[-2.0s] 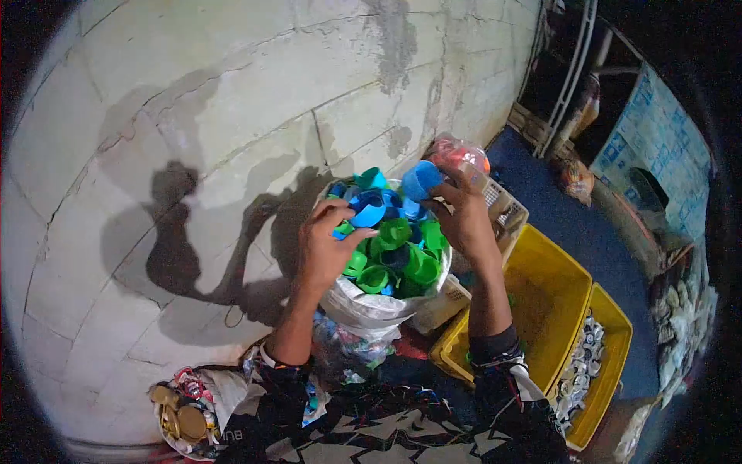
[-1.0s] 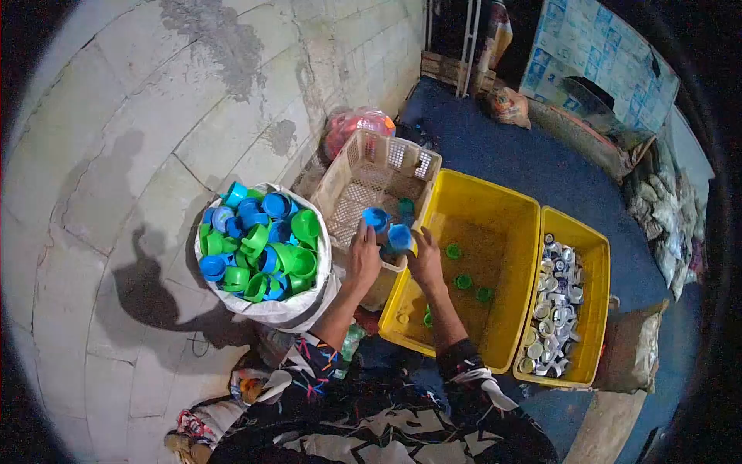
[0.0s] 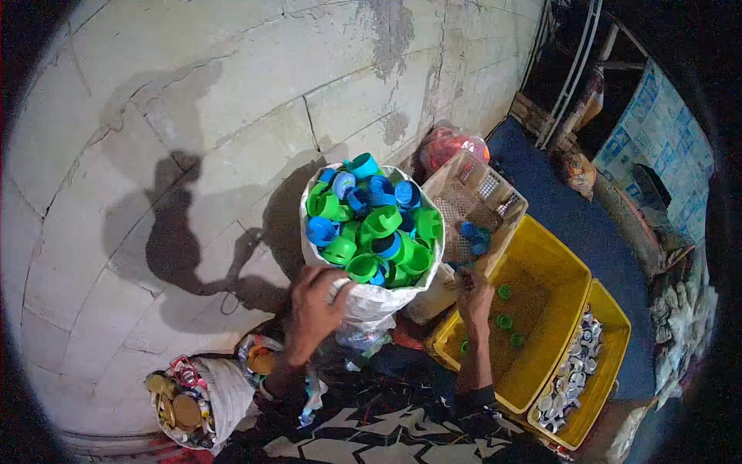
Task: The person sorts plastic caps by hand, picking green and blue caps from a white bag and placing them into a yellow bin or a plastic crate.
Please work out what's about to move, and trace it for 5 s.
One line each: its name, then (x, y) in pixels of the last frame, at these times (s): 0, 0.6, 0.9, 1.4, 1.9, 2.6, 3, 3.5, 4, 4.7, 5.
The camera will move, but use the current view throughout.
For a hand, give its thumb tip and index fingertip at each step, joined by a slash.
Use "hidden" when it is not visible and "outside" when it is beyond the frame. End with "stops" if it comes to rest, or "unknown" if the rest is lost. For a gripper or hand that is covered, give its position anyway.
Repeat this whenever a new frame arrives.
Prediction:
blue plastic cap: (321, 230) (322, 226) (326, 221) (336, 206) (342, 206) (361, 203) stops
green plastic cap: (381, 222) (381, 222) (381, 222) (382, 223) (408, 212) (419, 246) (419, 246) (501, 300) (525, 344) hidden hidden
green plastic cap: (340, 251) (340, 251) (340, 251) (340, 251) (340, 251) (346, 247) (346, 215) (479, 298) (518, 326) hidden hidden
left hand: (349, 284)/(343, 275) (321, 247)/(318, 236) (326, 240)/(319, 232) (339, 225)/(330, 219) (338, 227)/(328, 217) (351, 262)/(345, 235) (350, 227)/(334, 206) (473, 287)/(472, 294) (520, 319)/(510, 331) (484, 319)/(471, 327) (429, 287)/(420, 286)
right hand: (460, 281)/(464, 274) (422, 253)/(423, 231) (417, 255)/(421, 231) (389, 244)/(401, 209) (408, 235)/(419, 219) (421, 271)/(429, 256) (422, 271)/(431, 256) (493, 321)/(503, 309) (519, 360)/(535, 348) (494, 330)/(499, 323) (460, 271)/(462, 260)

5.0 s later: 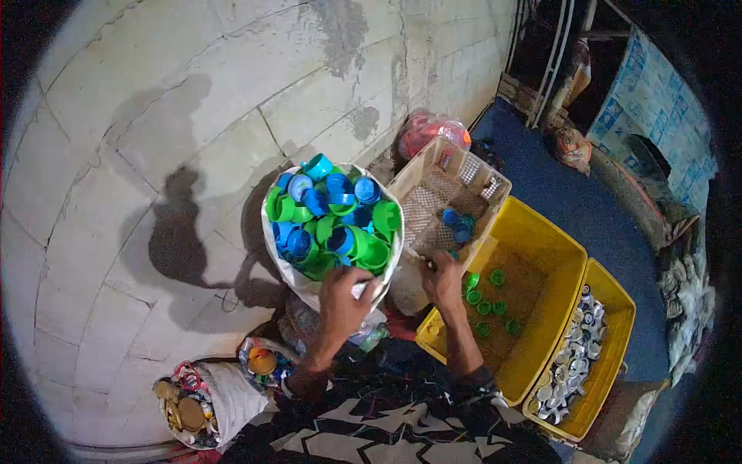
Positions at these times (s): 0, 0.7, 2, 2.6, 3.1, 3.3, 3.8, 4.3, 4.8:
green plastic cap: (386, 217) (385, 208) (387, 199) (406, 214) (487, 314) (498, 325) hidden hidden hidden
green plastic cap: hidden hidden (368, 231) (385, 235) (466, 305) (485, 309) hidden hidden hidden
blue plastic cap: (341, 240) (341, 240) (329, 225) (310, 222) hidden hidden hidden hidden hidden
left hand: (378, 282)/(368, 281) (363, 247)/(338, 237) (335, 242)/(326, 232) (391, 262)/(383, 249) (466, 320)/(463, 311) (479, 321)/(482, 315) (463, 314)/(464, 298) (389, 295)/(386, 287) (289, 220)/(289, 207)
right hand: (422, 262)/(423, 251) (388, 227)/(395, 219) (370, 243)/(381, 215) (398, 249)/(397, 228) (479, 327)/(483, 324) (488, 342)/(496, 333) (484, 332)/(491, 322) (443, 275)/(446, 268) (342, 210)/(337, 191)

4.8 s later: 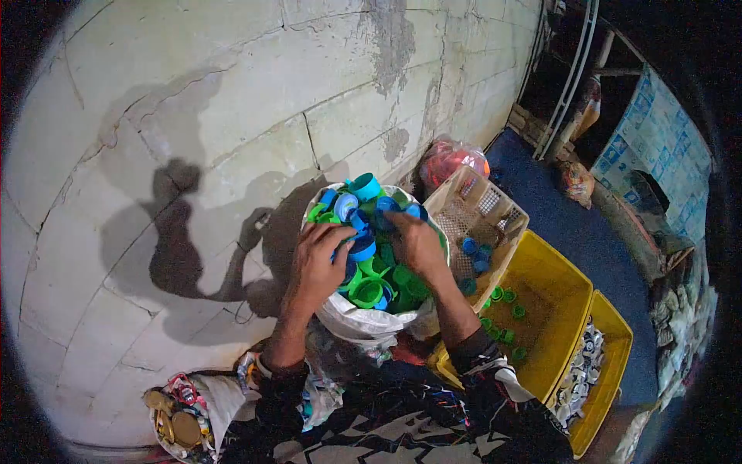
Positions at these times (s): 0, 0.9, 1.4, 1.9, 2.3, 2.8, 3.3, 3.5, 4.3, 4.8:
blue plastic cap: (361, 246) (379, 238) (406, 234) (461, 221) (458, 233) stops
blue plastic cap: (386, 209) (430, 261) (467, 265) (502, 238) hidden hidden hidden hidden hidden hidden
green plastic cap: hidden hidden hidden hidden hidden (333, 225) (323, 226) (328, 224) (488, 297) (523, 331)
green plastic cap: hidden hidden hidden hidden (385, 232) (385, 232) (385, 235) (390, 240) (499, 306) (524, 348)
left hand: (349, 244)/(352, 230) (373, 250)/(367, 233) (408, 245)/(402, 231) (466, 220)/(471, 218) (434, 197)/(438, 191) (340, 206)/(337, 196) (333, 240)/(323, 225) (337, 238)/(329, 227) (488, 318)/(488, 312) (516, 343)/(520, 339)
right hand: (393, 236)/(390, 216) (433, 284)/(440, 271) (460, 292)/(463, 281) (497, 261)/(497, 248) (489, 258)/(493, 243) (451, 251)/(451, 236) (398, 255)/(387, 242) (402, 260)/(396, 248) (492, 329)/(497, 315) (519, 362)/(523, 353)

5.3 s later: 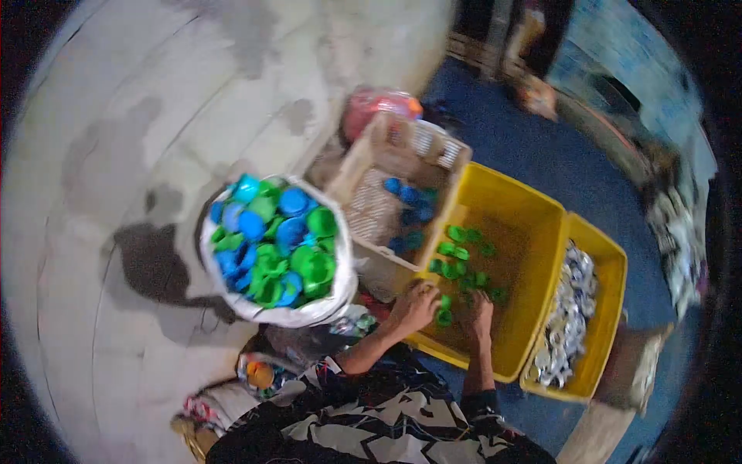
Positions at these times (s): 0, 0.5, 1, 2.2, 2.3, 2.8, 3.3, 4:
green plastic cap: hidden (259, 295) (261, 260) (259, 245) (265, 237) (283, 236) (424, 285) hidden
green plastic cap: (312, 264) (312, 264) (312, 264) (318, 267) (331, 263) (365, 274) (452, 284) hidden
left hand: (438, 302)/(436, 291) (344, 320)/(340, 311) (258, 279)/(265, 261) (264, 272)/(266, 260) (268, 270)/(277, 258) (289, 270)/(297, 254) (405, 287)/(410, 284) (481, 259)/(479, 252)
right hand: (466, 302)/(467, 290) (395, 282)/(394, 265) (338, 314)/(339, 291) (334, 289)/(328, 277) (343, 287)/(341, 273) (375, 294)/(377, 287) (458, 298)/(451, 297) (503, 287)/(512, 279)

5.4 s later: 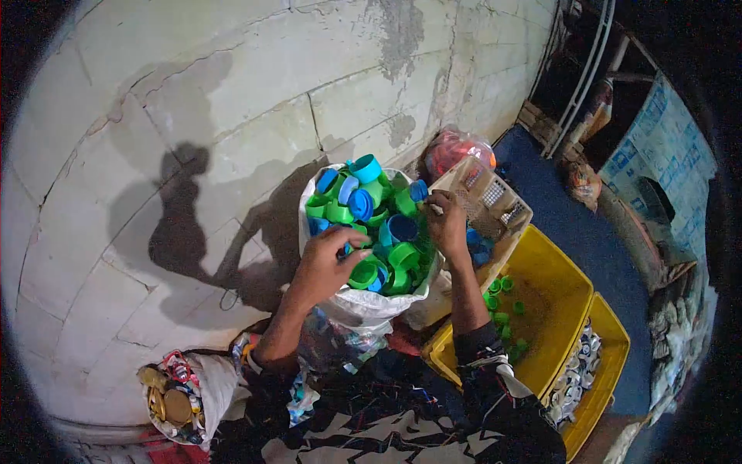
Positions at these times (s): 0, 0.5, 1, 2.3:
blue plastic cap: (417, 190) (434, 211) (442, 216) (497, 216)
green plastic cap: (358, 237) (421, 222) (378, 239) hidden
blue plastic cap: (361, 204) (361, 204) (361, 204) (468, 194)
left hand: (366, 254)/(363, 241) (426, 247)/(415, 204) (378, 228)/(365, 200) (464, 201)/(469, 194)
right hand: (424, 208)/(427, 200) (437, 230)/(437, 231) (448, 227)/(446, 229) (496, 233)/(495, 225)

